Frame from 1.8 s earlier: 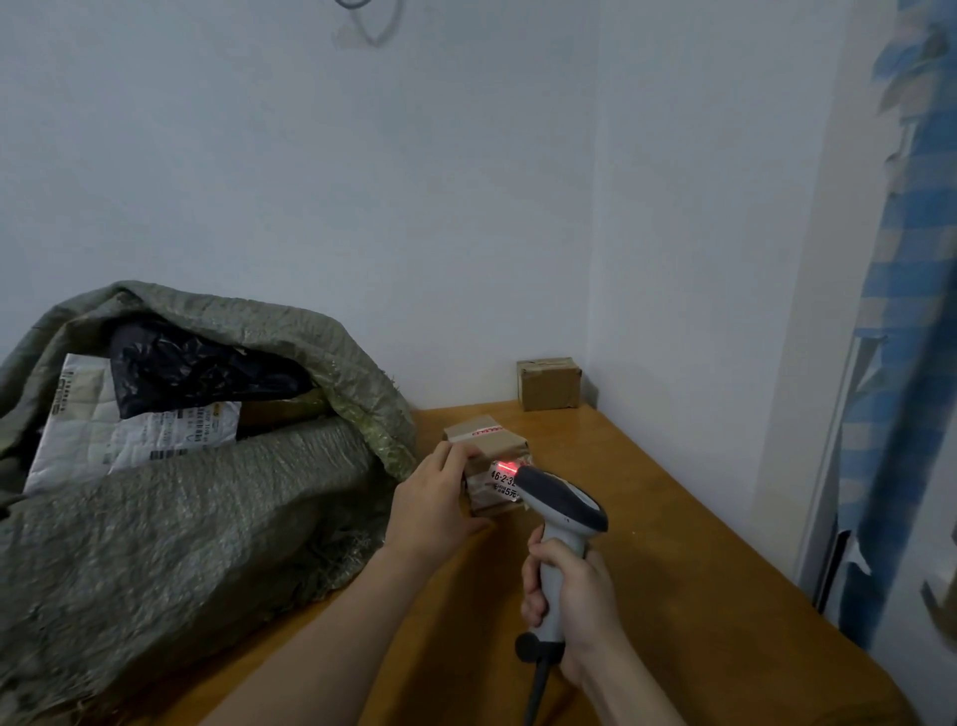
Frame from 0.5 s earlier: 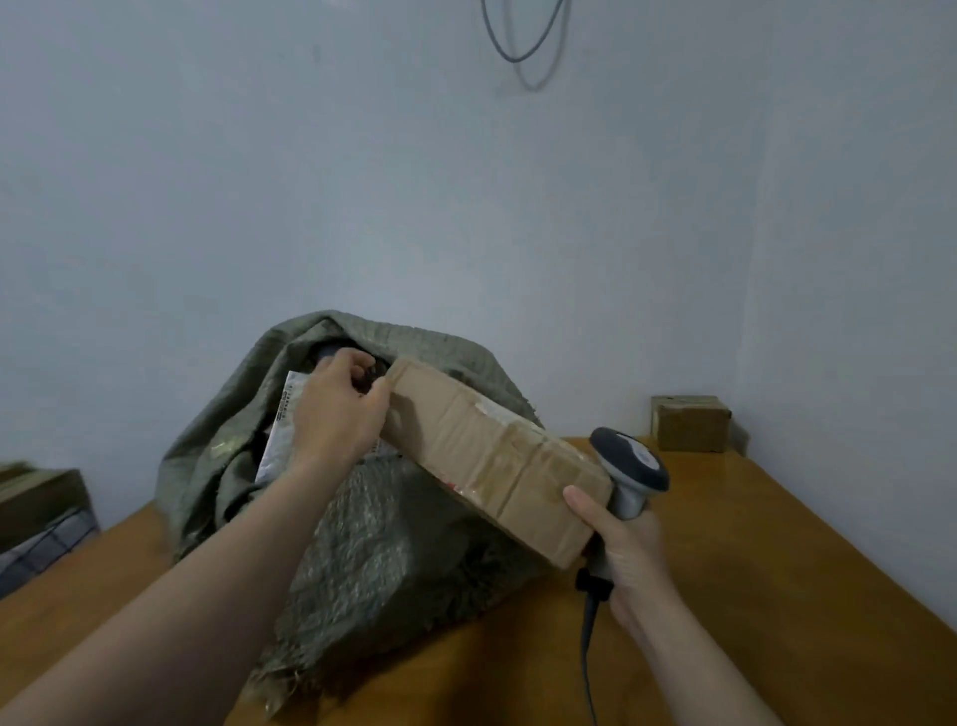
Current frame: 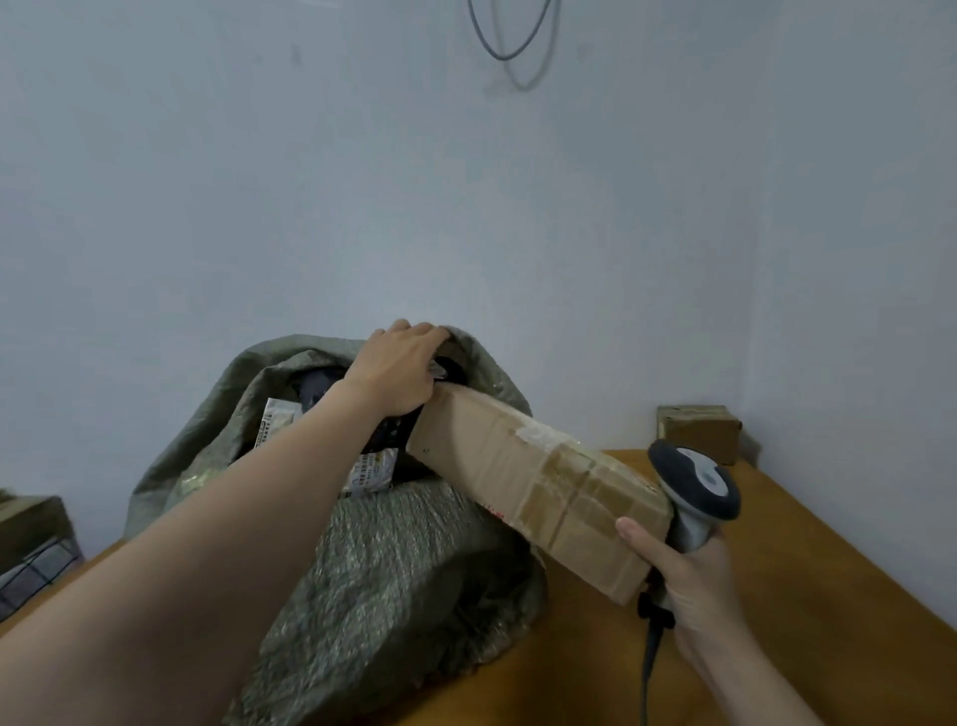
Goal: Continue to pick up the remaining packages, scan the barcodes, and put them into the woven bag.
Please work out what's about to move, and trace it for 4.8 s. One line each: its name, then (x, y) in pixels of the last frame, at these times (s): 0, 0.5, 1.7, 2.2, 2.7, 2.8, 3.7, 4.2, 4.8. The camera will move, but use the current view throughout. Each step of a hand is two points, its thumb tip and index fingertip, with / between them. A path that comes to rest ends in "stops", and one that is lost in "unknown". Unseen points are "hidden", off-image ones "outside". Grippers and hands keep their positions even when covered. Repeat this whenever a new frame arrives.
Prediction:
gray handheld barcode scanner: (688, 518) (622, 446) (554, 421) (544, 408) (580, 399) (580, 399) (547, 429) (587, 478) (768, 515)
long taped cardboard box: (535, 489) (510, 435) (443, 431) (445, 406) (457, 430) (456, 435) (488, 455) (527, 552) (527, 552)
green woven bag: (344, 524) (342, 523) (335, 527) (334, 510) (336, 520) (335, 528) (340, 525) (346, 543) (374, 515)
left hand: (425, 369)/(443, 338) (433, 340)/(463, 303) (443, 444)/(450, 361) (415, 390)/(418, 362) (444, 446)/(434, 385) (440, 454)/(434, 392) (481, 486)/(502, 453) (508, 469)/(516, 459) (693, 477)/(686, 446)
right hand: (614, 534)/(628, 487) (537, 450)/(609, 427) (517, 437)/(547, 416) (506, 420)/(528, 408) (541, 414)/(568, 397) (540, 413)/(569, 395) (507, 445)/(526, 422) (551, 503)/(562, 475) (721, 512)/(729, 500)

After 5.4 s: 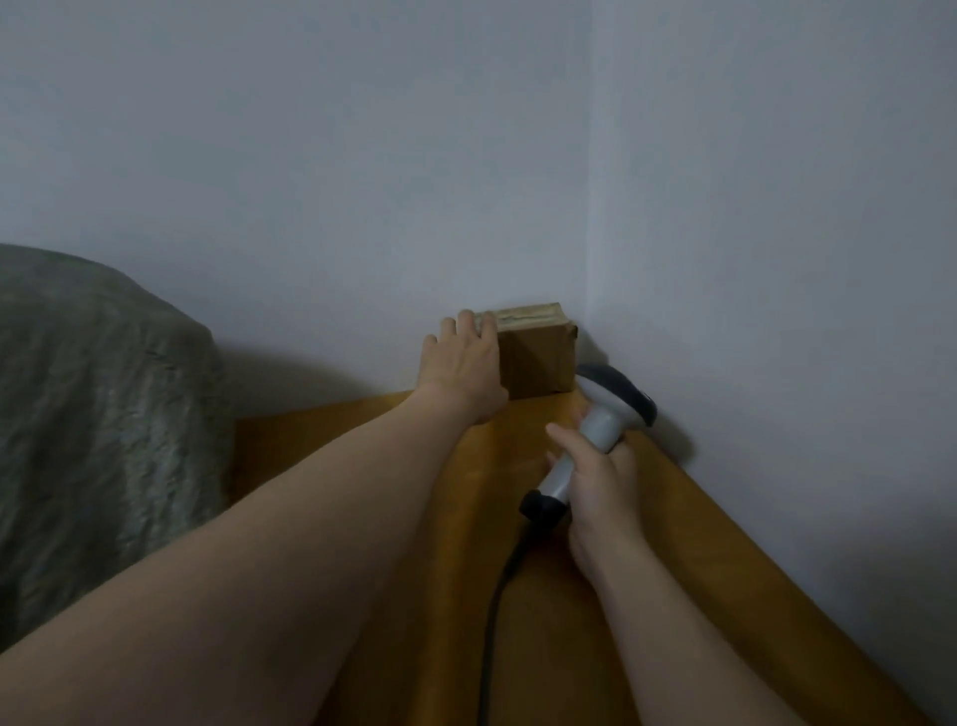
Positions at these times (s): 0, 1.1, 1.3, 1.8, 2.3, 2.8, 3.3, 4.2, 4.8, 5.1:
gray handheld barcode scanner: (598, 428) (709, 656) outside hidden hidden hidden hidden hidden hidden hidden
small cardboard box with white and yellow label: (526, 350) (542, 560) outside hidden hidden hidden hidden hidden outside outside
left hand: (498, 383)/(485, 314) (487, 662)/(460, 467) outside/(445, 571) unknown
right hand: (546, 424)/(573, 410) (576, 669)/(628, 618) outside unknown

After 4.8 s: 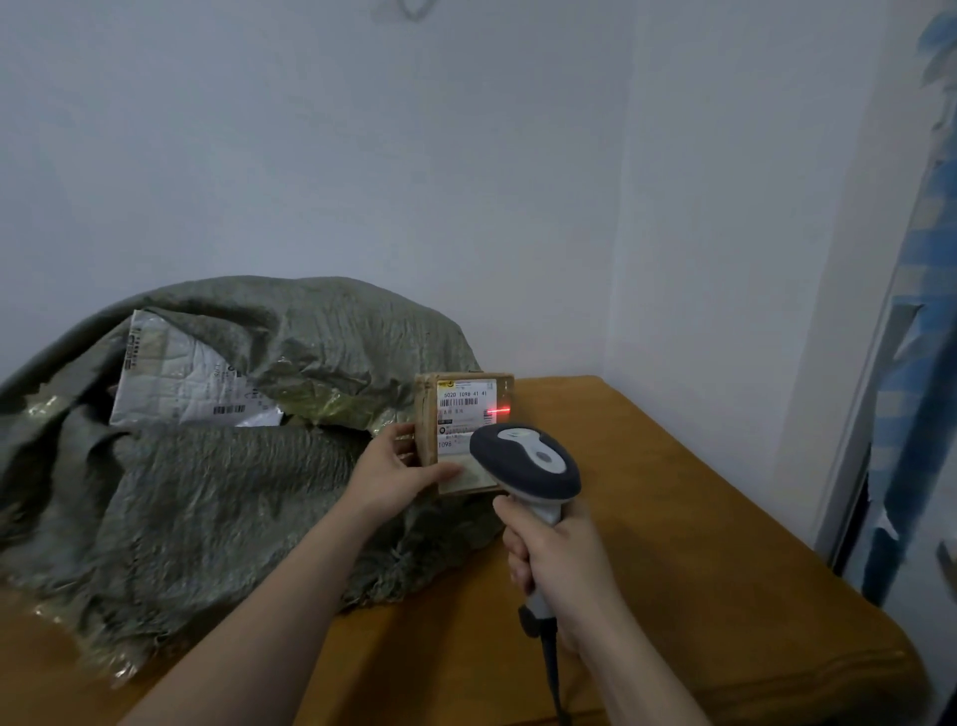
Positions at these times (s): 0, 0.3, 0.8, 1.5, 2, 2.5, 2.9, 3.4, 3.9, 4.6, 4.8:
gray handheld barcode scanner: (532, 494) (538, 491) (537, 490) (523, 501) (527, 505) (526, 510) (546, 502) (523, 481) (490, 497) (502, 518) (516, 512)
small cardboard box with white and yellow label: (465, 430) (465, 429) (465, 432) (442, 402) (445, 406) (448, 410) (452, 407) (470, 472) stops
left hand: (459, 470)/(419, 428) (461, 468)/(420, 427) (459, 468)/(422, 427) (427, 384)/(404, 358) (424, 395)/(409, 365) (427, 397)/(413, 366) (427, 401)/(406, 372) (477, 517)/(441, 479) stops
right hand: (493, 502)/(507, 526) (499, 492)/(514, 522) (497, 494)/(512, 524) (483, 508)/(509, 542) (488, 512)/(506, 544) (486, 518)/(512, 551) (502, 504)/(498, 522) (485, 483)/(489, 506) (464, 507)/(466, 525) (471, 525)/(468, 542) (482, 518)/(486, 547)

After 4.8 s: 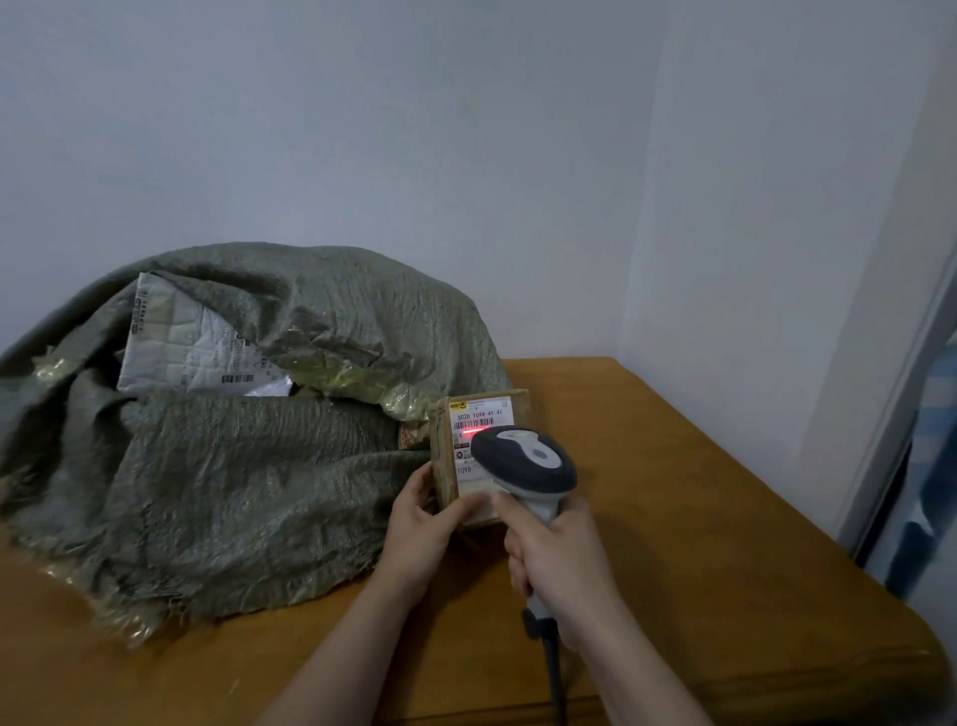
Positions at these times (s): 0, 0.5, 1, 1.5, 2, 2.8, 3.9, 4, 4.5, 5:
gray handheld barcode scanner: (531, 491) (538, 505) (536, 509) (532, 508) (552, 509) (535, 507) (542, 505) (548, 504) (625, 484) (640, 491)
small cardboard box with white and yellow label: (481, 454) (475, 454) (474, 454) (473, 454) (473, 437) (453, 401) (467, 398) (478, 398) (507, 391) (525, 385)
left hand: (483, 494)/(456, 458) (479, 492)/(457, 453) (477, 491)/(455, 452) (477, 490)/(450, 450) (447, 448)/(419, 422) (424, 382)/(400, 353) (430, 387)/(406, 372) (439, 397)/(411, 386) (490, 419)/(460, 411) (519, 416)/(483, 409)
right hand: (495, 496)/(499, 526) (498, 513)/(507, 545) (494, 517)/(507, 548) (489, 517)/(496, 544) (514, 520)/(545, 563) (497, 518)/(533, 572) (501, 512)/(531, 552) (502, 512)/(524, 544) (600, 473)/(601, 482) (624, 471)/(624, 498)

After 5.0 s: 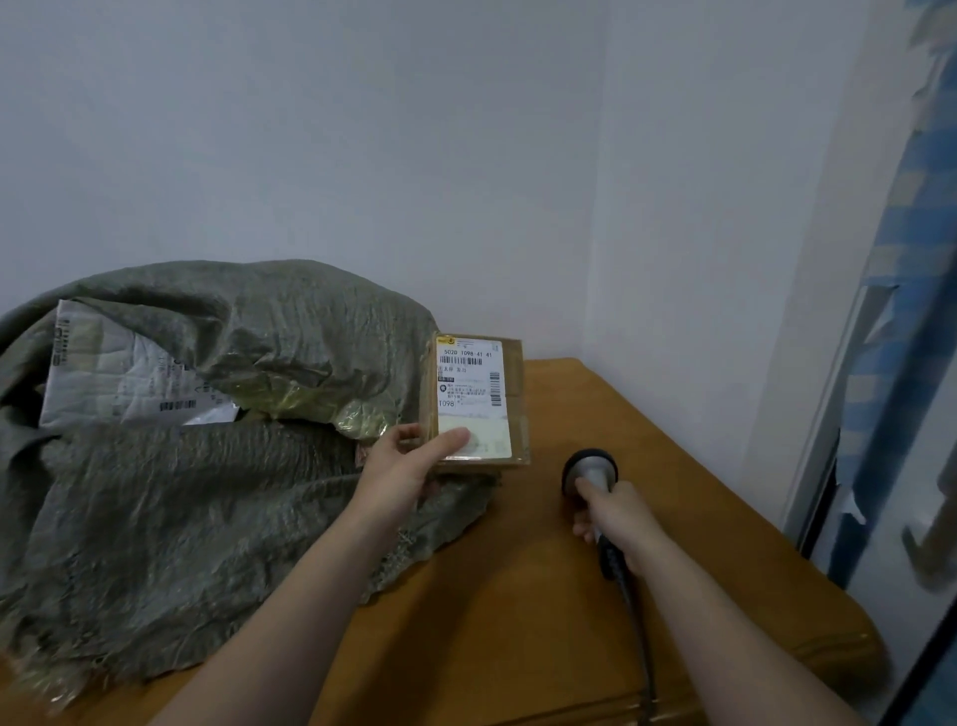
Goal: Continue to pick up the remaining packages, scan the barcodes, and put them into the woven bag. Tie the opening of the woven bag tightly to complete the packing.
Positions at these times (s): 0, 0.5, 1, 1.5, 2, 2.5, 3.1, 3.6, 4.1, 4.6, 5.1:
small cardboard box with white and yellow label: (474, 401) (450, 334) (452, 310) (380, 271) (166, 202) (190, 186) hidden hidden hidden hidden hidden
green woven bag: (209, 457) (209, 457) (209, 457) (193, 346) (160, 256) (127, 240) (174, 308) (208, 374) (202, 367) (134, 257) (79, 275)
left hand: (466, 435)/(435, 426) (441, 362)/(405, 337) (427, 324)/(405, 330) (276, 240)/(299, 223) (218, 102)/(261, 56) (175, 112)/(226, 71) (263, 230)/(275, 202) (255, 268)/(272, 251) (282, 232)/(291, 258) (181, 135)/(205, 132) (102, 117)/(74, 107)
right hand: (580, 479)/(582, 505) (450, 378)/(467, 363) (446, 333)/(482, 351) (376, 267)/(394, 309) (184, 186)/(239, 219) (166, 155)/(235, 198) (308, 273)/(375, 287) (357, 394)/(414, 417) (365, 378)/(357, 378) (212, 96)/(200, 105) (152, 129)/(163, 142)

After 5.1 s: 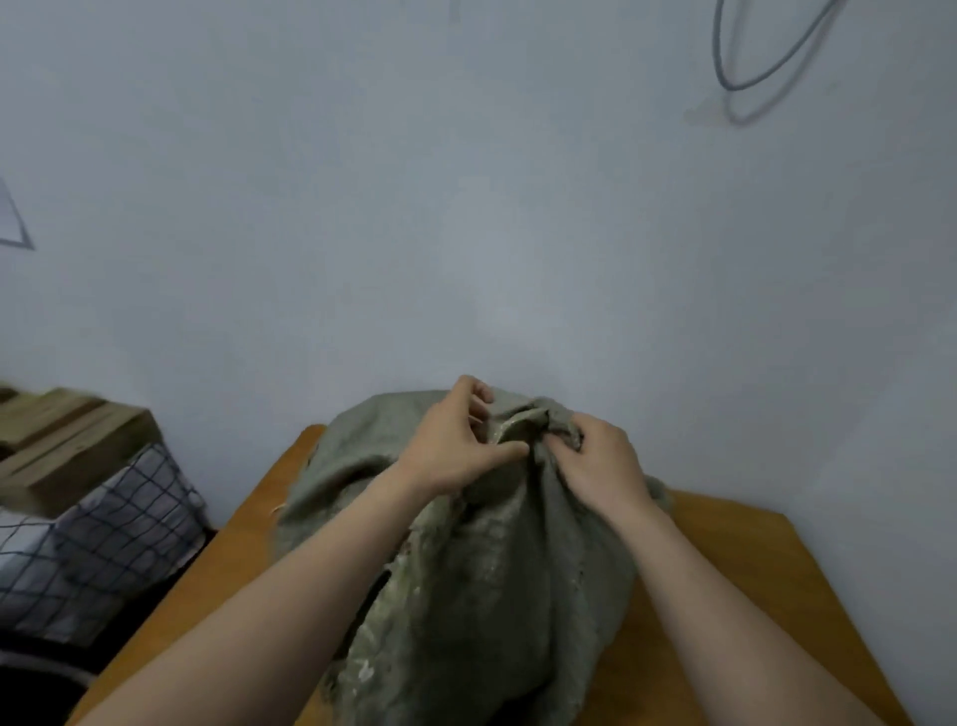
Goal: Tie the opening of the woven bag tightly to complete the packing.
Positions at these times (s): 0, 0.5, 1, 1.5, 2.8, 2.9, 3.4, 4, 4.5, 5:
green woven bag: (471, 554) (469, 538) (537, 415) (554, 434) (575, 445) (571, 444) (572, 387) (581, 378) (594, 387) (567, 476)
left hand: (530, 454)/(493, 409) (394, 455)/(395, 471) (480, 211)/(498, 217) (538, 240)/(542, 250) (613, 352)/(600, 298) (602, 363)/(605, 325) (632, 198)/(633, 148) (622, 165)/(635, 126) (618, 190)/(634, 152) (554, 339)/(570, 307)
right hand: (547, 430)/(554, 446) (585, 414)/(591, 429) (665, 224)/(648, 231) (578, 276)/(618, 255) (609, 346)/(652, 268) (603, 382)/(627, 280) (649, 222)/(636, 208) (657, 192)/(649, 184) (652, 217)/(648, 195) (583, 466)/(607, 374)

